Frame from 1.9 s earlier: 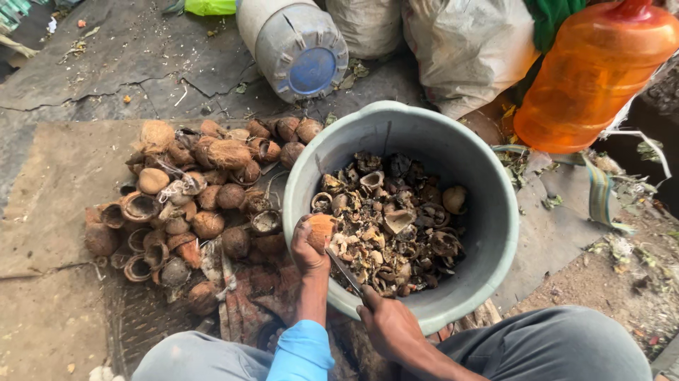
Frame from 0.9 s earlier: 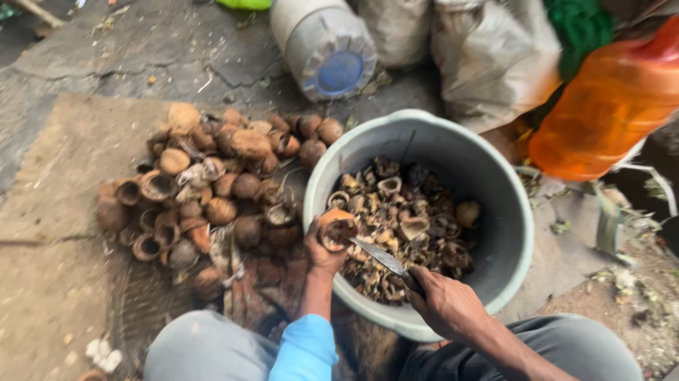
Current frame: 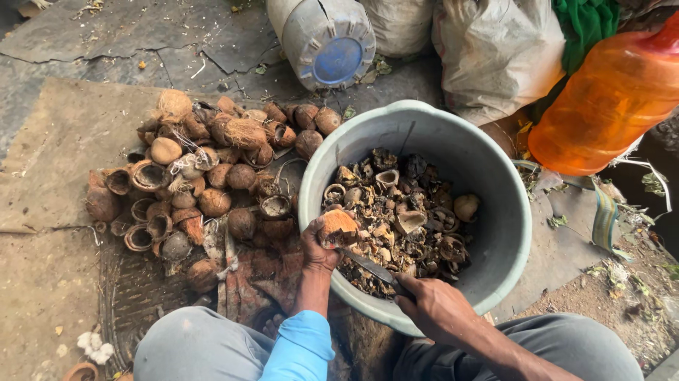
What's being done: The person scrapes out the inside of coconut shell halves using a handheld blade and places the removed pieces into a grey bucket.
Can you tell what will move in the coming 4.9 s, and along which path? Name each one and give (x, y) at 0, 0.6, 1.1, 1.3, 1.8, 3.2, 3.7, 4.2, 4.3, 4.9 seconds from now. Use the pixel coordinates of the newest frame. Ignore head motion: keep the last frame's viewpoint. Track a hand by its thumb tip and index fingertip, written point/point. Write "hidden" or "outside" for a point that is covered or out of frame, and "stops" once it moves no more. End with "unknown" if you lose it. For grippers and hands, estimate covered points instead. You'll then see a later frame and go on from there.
brown coconut shell half: (337, 229) (336, 224) (338, 224) (340, 224) (344, 224) (341, 222) (332, 223) (343, 224) (352, 229) (344, 224)
left hand: (321, 218)/(339, 207) (316, 213)/(331, 202) (320, 211)/(333, 200) (325, 214)/(336, 201) (328, 213)/(345, 205) (323, 211)/(332, 201) (315, 215)/(324, 202) (325, 219)/(340, 203) (336, 224)/(353, 208) (318, 214)/(323, 203)
right hand: (398, 301)/(402, 290) (385, 292)/(384, 284) (403, 294)/(404, 273) (401, 294)/(407, 281) (398, 293)/(396, 274) (383, 300)/(386, 299) (380, 284)/(380, 283) (396, 298)/(400, 294) (401, 296)/(396, 278) (396, 290)/(399, 272)

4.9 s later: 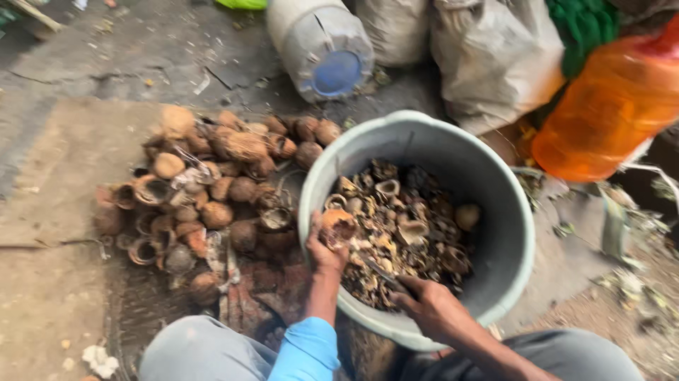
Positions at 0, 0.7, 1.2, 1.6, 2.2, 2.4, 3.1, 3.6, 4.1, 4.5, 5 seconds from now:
brown coconut shell half: (337, 229) (335, 228) (332, 227) (333, 225) (324, 221) (335, 225) (345, 221) (336, 228) (343, 232) stops
knife with a dark handle: (382, 274) (369, 274) (364, 271) (365, 279) (360, 273) (364, 268) (376, 245) (371, 257) (376, 255) (369, 262) (374, 261)
left hand: (311, 220)/(315, 209) (314, 222)/(328, 206) (320, 228)/(325, 213) (329, 227)/(323, 214) (309, 216)/(314, 203) (326, 221)/(326, 207) (326, 219)/(334, 209) (328, 220)/(331, 211) (330, 219)/(336, 214) (321, 221)/(326, 213) (322, 223)/(326, 216)
right hand: (390, 292)/(393, 274) (390, 297)/(388, 291) (386, 293)/(391, 292) (381, 298)/(389, 307) (375, 289)/(382, 288) (385, 288)/(391, 291) (391, 269)/(398, 267) (390, 278)/(402, 282) (400, 279)/(401, 264) (381, 285)/(385, 278) (401, 284)/(397, 273)

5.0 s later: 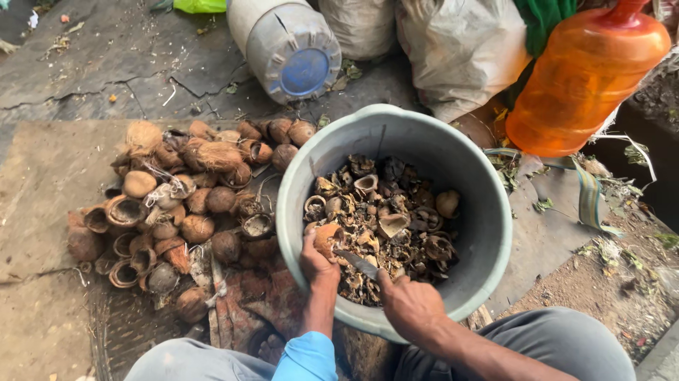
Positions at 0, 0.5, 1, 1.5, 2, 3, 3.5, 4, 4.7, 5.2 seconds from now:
knife with a dark handle: (363, 266) (361, 266) (359, 265) (357, 255) (363, 257) (360, 261) (366, 257) (366, 257) (370, 260) (370, 278)
left hand: (310, 229)/(314, 222) (302, 231)/(311, 224) (308, 233)/(318, 224) (301, 233)/(316, 224) (304, 229)/(314, 221) (308, 227)/(317, 220) (309, 226)/(320, 219) (317, 226)/(330, 221) (308, 228)/(318, 219) (317, 230)/(322, 221)
right hand: (391, 287)/(387, 276) (377, 293)/(382, 285) (391, 296)/(380, 269) (375, 289)/(376, 273) (388, 288)/(386, 263) (391, 288)/(378, 261) (396, 287)/(386, 261) (394, 290)/(382, 256) (385, 286)/(389, 280) (388, 294)/(378, 285)

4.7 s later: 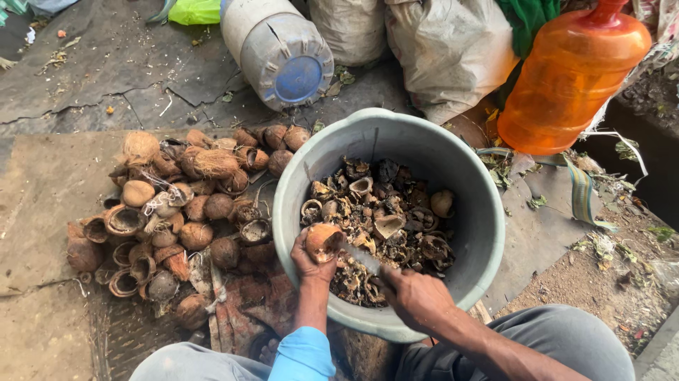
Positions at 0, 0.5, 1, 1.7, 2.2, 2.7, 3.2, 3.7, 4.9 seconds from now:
knife with a dark handle: (366, 260) (367, 279) (375, 277) (367, 266) (369, 278) (362, 272) (368, 279) (377, 262) (356, 274)
left hand: (305, 231)/(315, 222) (314, 233)/(319, 224) (314, 235)/(318, 227) (316, 232)/(312, 220) (323, 234)/(324, 227) (319, 235)/(319, 235) (314, 232)/(318, 228) (320, 235)/(327, 232) (294, 230)/(311, 220)
right hand: (382, 286)/(386, 280) (384, 294)/(375, 285) (391, 292)/(391, 291) (384, 288)/(391, 278) (383, 282)/(396, 288) (387, 280)/(398, 286) (383, 286)/(398, 292) (400, 277)/(406, 274) (381, 307)/(384, 291)

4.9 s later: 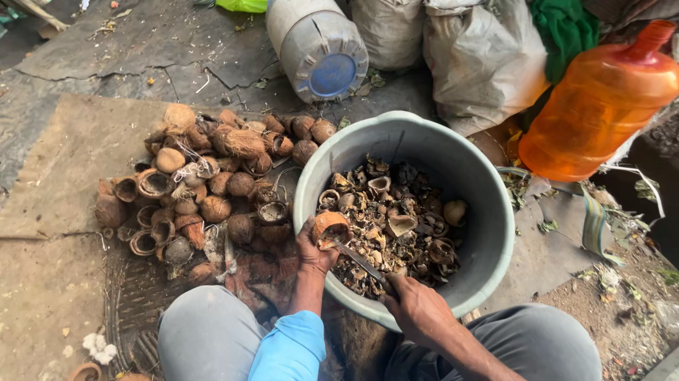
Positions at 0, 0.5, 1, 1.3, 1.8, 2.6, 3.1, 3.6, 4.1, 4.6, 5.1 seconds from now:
brown coconut shell half: (330, 230) (337, 233) (338, 237) (337, 228) (340, 231) (336, 229) (354, 237) (334, 227) (333, 227) (342, 230) (331, 230)
knife with a dark handle: (365, 265) (365, 264) (355, 267) (359, 263) (369, 263) (369, 260) (377, 263) (379, 256) (372, 262) (375, 263) (363, 267)
left hand: (310, 216)/(327, 211) (317, 216)/(342, 216) (324, 223)/(329, 220) (317, 218)/(324, 216) (324, 215)/(345, 211) (317, 214)/(333, 210) (347, 226)/(353, 223) (315, 215)/(324, 210) (317, 215)/(325, 207) (334, 220)/(341, 212) (319, 219)/(328, 214)
right hand: (386, 297)/(390, 284) (382, 292)/(384, 279) (370, 291)/(372, 288) (366, 285)/(368, 285) (386, 292)/(387, 280) (384, 288)/(386, 274) (403, 287)/(398, 276) (391, 288)/(397, 282) (389, 293)/(392, 273) (392, 292)/(395, 278) (376, 288)/(378, 284)

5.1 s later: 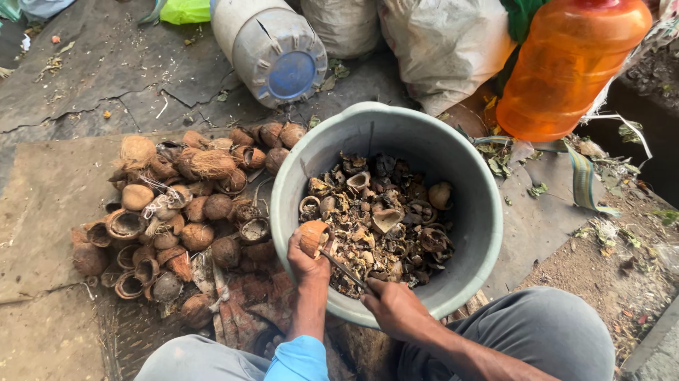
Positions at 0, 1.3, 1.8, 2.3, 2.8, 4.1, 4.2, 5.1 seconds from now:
brown coconut shell half: (312, 237) (321, 237) (320, 236) (314, 231) (327, 242) (310, 238) stops
knife with a dark handle: (347, 273) (349, 268) (349, 269) (356, 256) (368, 263) (349, 279) stops
left hand: (296, 229)/(307, 221) (310, 226)/(315, 221) (305, 227)/(312, 221) (294, 223)/(303, 217) (326, 239)/(325, 223) (290, 229)/(303, 217) stops
right hand: (363, 294)/(365, 288) (384, 298)/(376, 276) (370, 299)/(374, 289) (372, 284)/(376, 270) (381, 287)/(383, 269) (369, 299)/(372, 282) stops

